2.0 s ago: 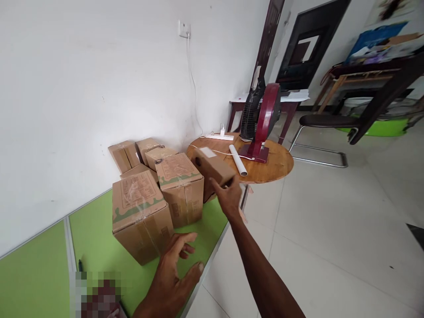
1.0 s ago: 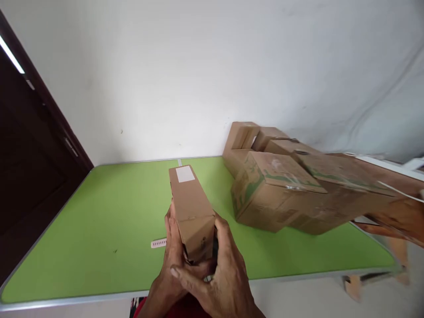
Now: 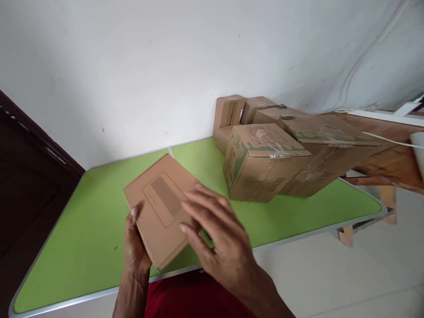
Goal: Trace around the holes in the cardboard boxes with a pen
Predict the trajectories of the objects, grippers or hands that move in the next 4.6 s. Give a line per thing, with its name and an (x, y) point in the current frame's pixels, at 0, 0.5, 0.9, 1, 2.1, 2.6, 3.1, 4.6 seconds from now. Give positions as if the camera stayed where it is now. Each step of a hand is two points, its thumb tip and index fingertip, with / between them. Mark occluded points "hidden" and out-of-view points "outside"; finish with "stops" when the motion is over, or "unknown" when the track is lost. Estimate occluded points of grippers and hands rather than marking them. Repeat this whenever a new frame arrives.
small flat brown cardboard box: (164, 209) (168, 204) (170, 200) (174, 208) (166, 225) (122, 263) (174, 270) (179, 269)
right hand: (184, 221)/(177, 204) (190, 209)/(200, 185) (202, 198)/(192, 192) (211, 193)/(195, 197) (219, 218)/(196, 194) (167, 230)/(162, 214) (184, 235)/(179, 217) (188, 231)/(177, 211)

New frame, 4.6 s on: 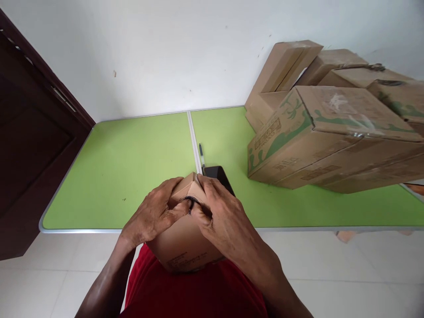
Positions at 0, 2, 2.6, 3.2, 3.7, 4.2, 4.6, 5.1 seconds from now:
small flat brown cardboard box: (187, 231) (142, 242) (170, 251) (187, 223) (196, 232) (196, 233) (192, 228) (197, 226)
black and clear pen: (202, 157) (202, 157) (208, 153) hidden (239, 229) (241, 229) (251, 231) (282, 209)
left hand: (190, 201)/(188, 191) (119, 205)/(121, 204) (144, 222)/(154, 203) (163, 208)/(158, 174) (175, 212)/(169, 178) (177, 214)/(168, 178) (171, 211)/(163, 180) (171, 209)/(165, 180)
right hand: (202, 200)/(192, 178) (211, 157)/(206, 156) (212, 152)/(214, 150) (237, 196)/(216, 193) (215, 212)/(203, 198) (211, 210)/(193, 203) (222, 218)/(209, 221) (246, 193)/(236, 192)

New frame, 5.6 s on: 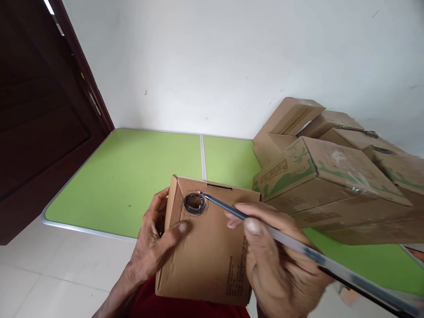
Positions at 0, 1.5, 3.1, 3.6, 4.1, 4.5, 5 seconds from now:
small flat brown cardboard box: (207, 243) (184, 226) hidden (190, 210) (185, 205) (187, 206) (186, 209)
black and clear pen: (291, 244) (260, 212) stops
smartphone: hidden (222, 209) (212, 226) (259, 233) (231, 220) (229, 216) (230, 220)
left hand: (189, 219)/(180, 193) (167, 207)/(158, 194) unknown
right hand: (243, 216)/(239, 208) (217, 222)/(228, 218) (246, 213)/(193, 219) (282, 220)/(238, 216) (236, 214)/(231, 217) (235, 211)/(234, 219) (238, 216)/(237, 217)

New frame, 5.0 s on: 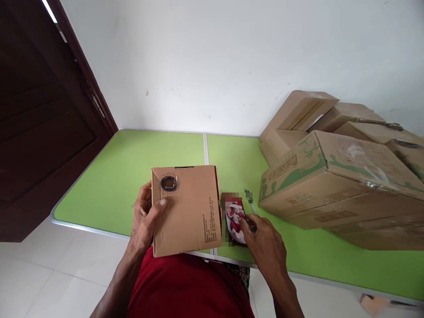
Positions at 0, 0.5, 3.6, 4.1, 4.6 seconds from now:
small flat brown cardboard box: (187, 209) (190, 225) hidden (154, 122) (154, 122)
left hand: (165, 197)/(159, 184) (182, 219)/(178, 186) unknown
right hand: (242, 217)/(242, 218) (208, 219)/(211, 191) (223, 183)/(218, 191) (255, 188)/(247, 191) (385, 208)/outside

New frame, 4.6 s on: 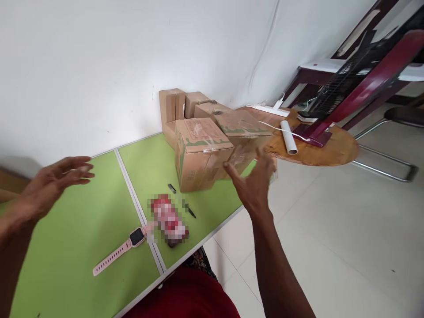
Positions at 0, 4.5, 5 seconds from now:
green-printed coconut carton marked 2422: (201, 153) hidden (90, 240)
right hand: (220, 162)/(250, 146) (156, 254)/(139, 228) (107, 290)/(118, 204)

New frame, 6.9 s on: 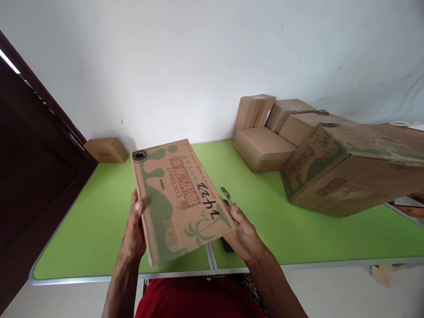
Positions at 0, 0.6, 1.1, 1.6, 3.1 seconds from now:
green-printed coconut carton marked 2422: (179, 200) (188, 176) (192, 187) (184, 206) (196, 225)
right hand: (231, 202)/(207, 196) (235, 185)/(207, 185) unknown

